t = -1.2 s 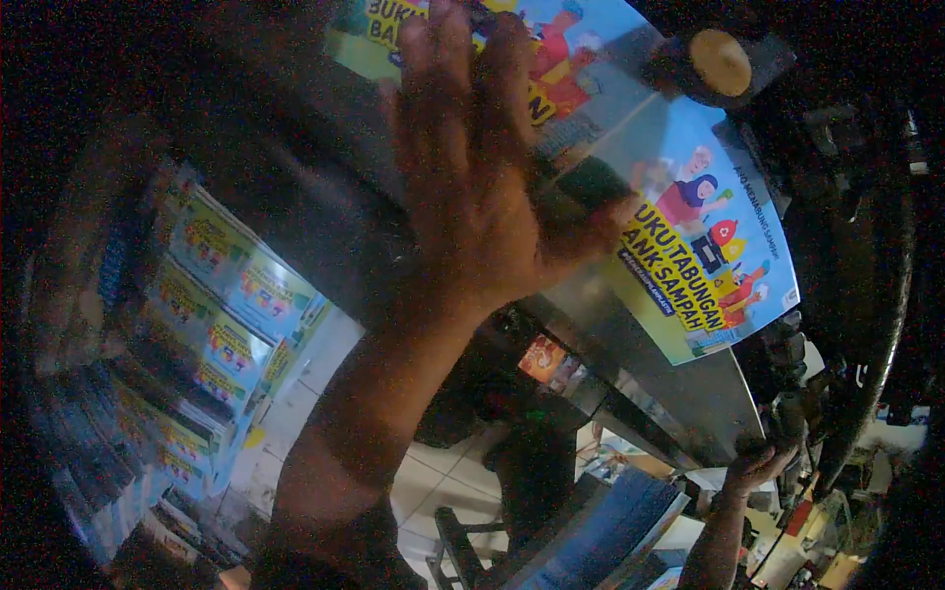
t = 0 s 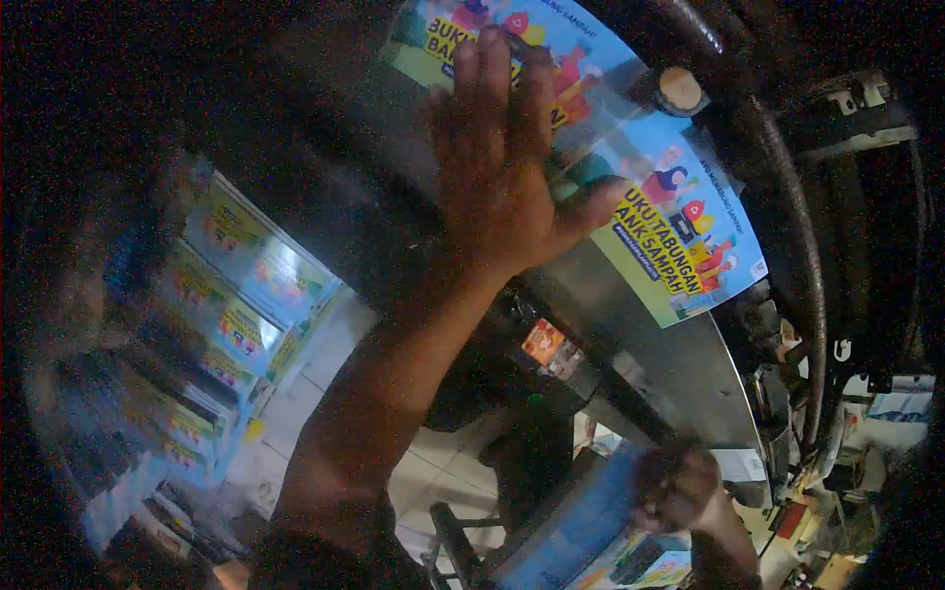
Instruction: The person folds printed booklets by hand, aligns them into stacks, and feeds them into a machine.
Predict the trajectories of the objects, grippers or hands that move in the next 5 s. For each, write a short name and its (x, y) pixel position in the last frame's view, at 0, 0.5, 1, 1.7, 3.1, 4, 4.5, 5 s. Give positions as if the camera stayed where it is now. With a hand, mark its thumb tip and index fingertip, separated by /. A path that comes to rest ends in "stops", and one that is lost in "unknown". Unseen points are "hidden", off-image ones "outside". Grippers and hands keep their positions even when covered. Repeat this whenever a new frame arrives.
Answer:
right hand: (639, 512)/(643, 491) (613, 422)/(619, 404) (613, 417)/(624, 408) (616, 418)/(626, 412) (633, 421)/(641, 413) stops

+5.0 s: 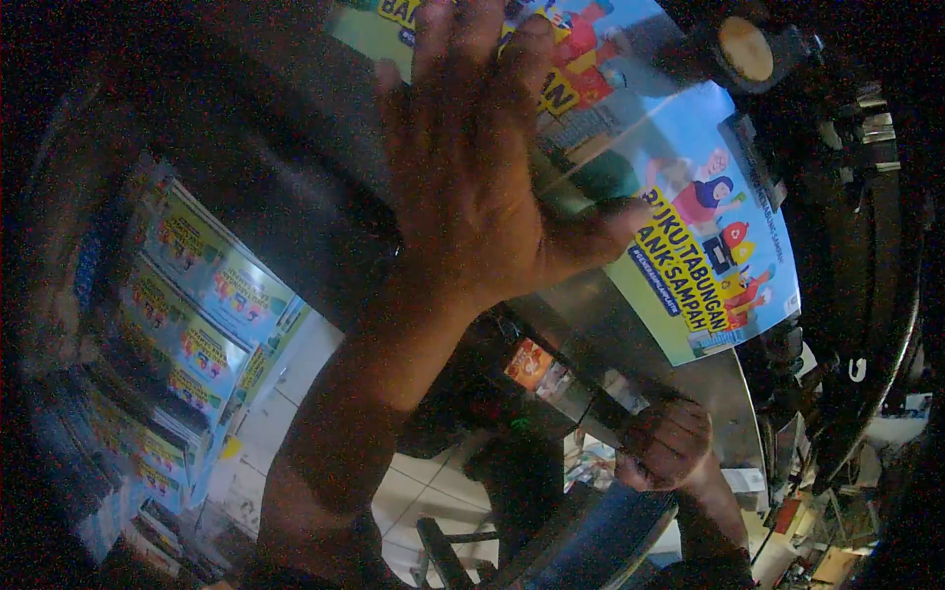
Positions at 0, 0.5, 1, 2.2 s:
blue and green printed booklet sheet with two covers: hidden (577, 173) (582, 169) (235, 220)
right hand: (628, 450)/(634, 439) (608, 446)/(618, 439) (612, 441)/(620, 438) (588, 440)/(594, 423)

